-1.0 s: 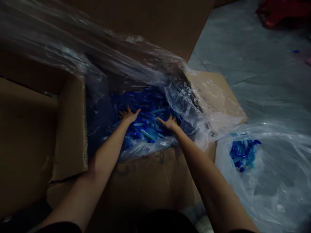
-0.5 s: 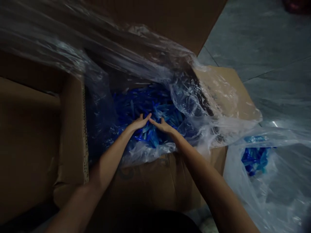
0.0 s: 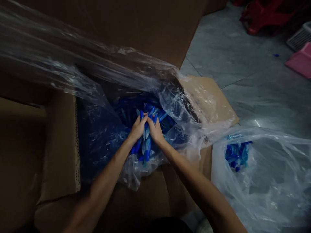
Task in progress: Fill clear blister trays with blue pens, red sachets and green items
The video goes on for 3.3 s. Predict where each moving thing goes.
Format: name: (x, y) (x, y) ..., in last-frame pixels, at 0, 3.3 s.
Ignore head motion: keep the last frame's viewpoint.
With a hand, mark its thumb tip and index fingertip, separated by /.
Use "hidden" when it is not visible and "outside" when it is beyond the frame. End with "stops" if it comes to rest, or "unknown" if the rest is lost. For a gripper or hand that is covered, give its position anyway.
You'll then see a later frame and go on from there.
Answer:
bunch of blue pens: (146, 133) (149, 119)
left hand: (145, 116)/(148, 114) (138, 104)/(144, 105)

